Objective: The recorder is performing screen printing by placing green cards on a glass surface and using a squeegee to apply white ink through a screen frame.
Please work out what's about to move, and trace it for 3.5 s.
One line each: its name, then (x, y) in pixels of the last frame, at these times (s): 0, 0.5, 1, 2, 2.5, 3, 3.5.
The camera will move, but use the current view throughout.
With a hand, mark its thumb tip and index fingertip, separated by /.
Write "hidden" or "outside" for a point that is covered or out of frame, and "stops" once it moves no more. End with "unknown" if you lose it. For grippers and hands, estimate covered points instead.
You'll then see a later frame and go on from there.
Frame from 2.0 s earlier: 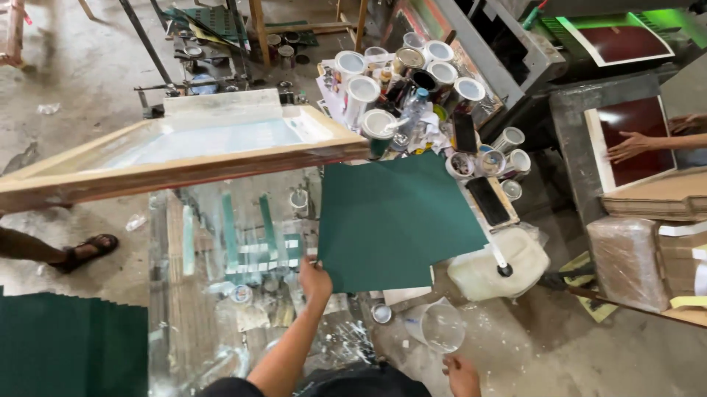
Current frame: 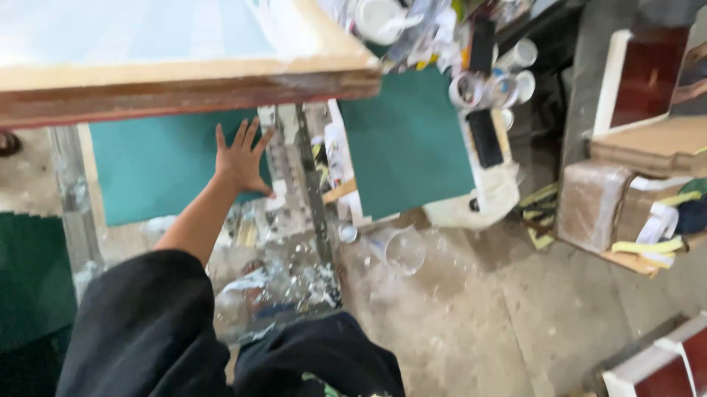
wooden screen printing frame: (166, 50) (166, 50) (146, 94) (245, 123) (228, 112) (218, 85) (224, 107)
ink-covered squeegee: outside outside outside outside (222, 1) (247, 151) (246, 167)
green card: (177, 163) (158, 189) stops
left hand: (271, 198)/(270, 129) outside outside (179, 259)/(122, 244) (168, 250)/(109, 239) (169, 230)/(110, 219) (178, 223)/(106, 218)

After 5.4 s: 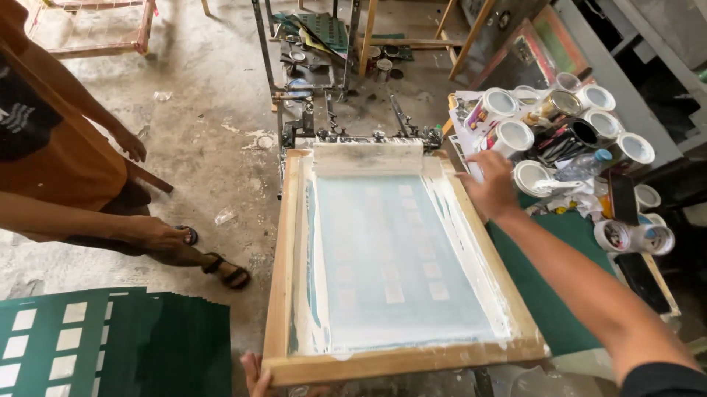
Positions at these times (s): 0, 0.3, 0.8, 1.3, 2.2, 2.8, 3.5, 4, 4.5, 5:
wooden screen printing frame: hidden (438, 281) (404, 308) (404, 308) (404, 308) (404, 308) (404, 308) (394, 258) (369, 236) (369, 234)
ink-covered squeegee: (368, 159) (368, 159) (368, 159) (368, 159) (368, 159) (368, 159) (368, 159) (368, 159) (350, 146) (349, 157)
green card: (558, 281) (558, 281) (553, 257) (517, 260) (362, 308) (330, 330) (363, 301) (389, 327) hidden hidden
right hand: (457, 178)/(465, 165) (680, 341)/(677, 341) outside outside outside outside outside (635, 249)/(634, 242) (375, 153)/(366, 136) (352, 166)/(352, 154)

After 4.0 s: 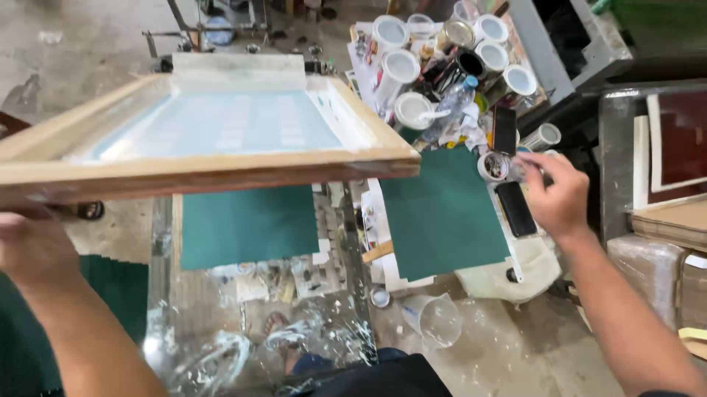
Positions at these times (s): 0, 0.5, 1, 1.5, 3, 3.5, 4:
wooden screen printing frame: (215, 132) (261, 135) (281, 142) (276, 137) (271, 140) (266, 121) (277, 150)
ink-covered squeegee: (239, 72) (234, 16) (244, 38) (247, 32) (255, 133) (242, 21) (248, 18)
left hand: (33, 225)/(12, 194) (190, 262)/(123, 233) (218, 265)/(177, 246) (212, 258)/(173, 242) (219, 241)/(171, 233) (205, 251)/(158, 240) (206, 269)/(161, 254)
right hand: (519, 165)/(519, 158) (287, 43)/(275, 18) (269, 62)/(269, 47) (280, 55)/(273, 45) (280, 152)/(275, 125) (273, 54)/(263, 26) (266, 58)/(263, 21)

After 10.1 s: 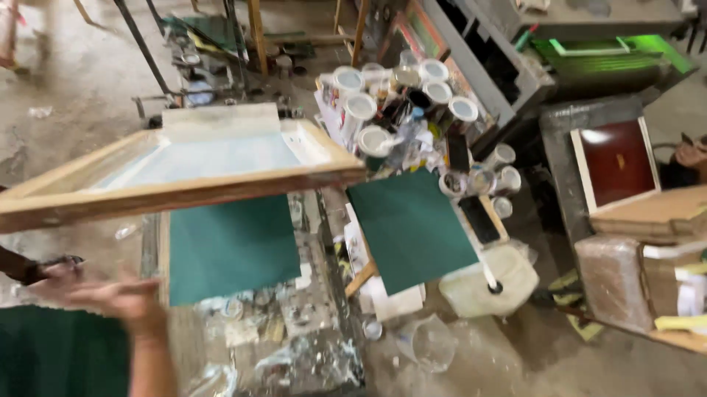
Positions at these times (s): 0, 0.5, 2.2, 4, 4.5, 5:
wooden screen printing frame: (193, 165) (229, 187) (281, 176) (249, 190) (261, 202) (264, 216)
ink-covered squeegee: (221, 121) (221, 121) (221, 121) (203, 110) (217, 166) (241, 250)
left hand: (175, 280)/(75, 291) (122, 277)/(4, 262) (161, 230)/(75, 200) (226, 321)/(187, 315) (227, 305)/(184, 297) (237, 304)/(185, 304)

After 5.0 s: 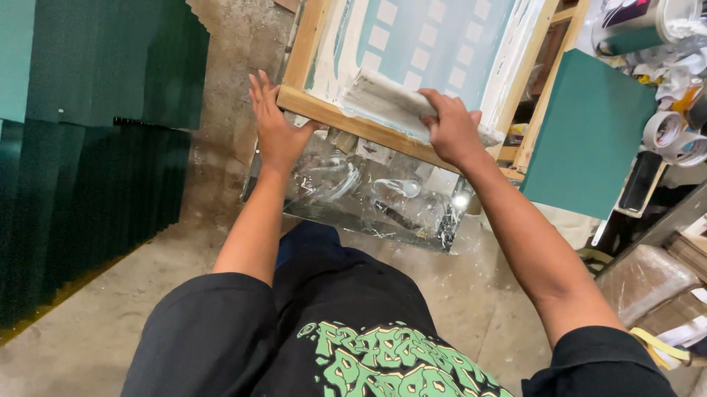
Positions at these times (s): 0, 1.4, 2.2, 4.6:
wooden screen printing frame: (420, 50) (420, 41) outside outside
ink-covered squeegee: (422, 114) outside outside outside
green card: (588, 135) (588, 135) (588, 135) (543, 204)
left hand: (326, 125)/(280, 85) (302, 126)/(264, 90) (305, 10)/outside (440, 180)/(445, 170)
right hand: (426, 118)/(422, 93) outside (413, 241)/(437, 237) unknown

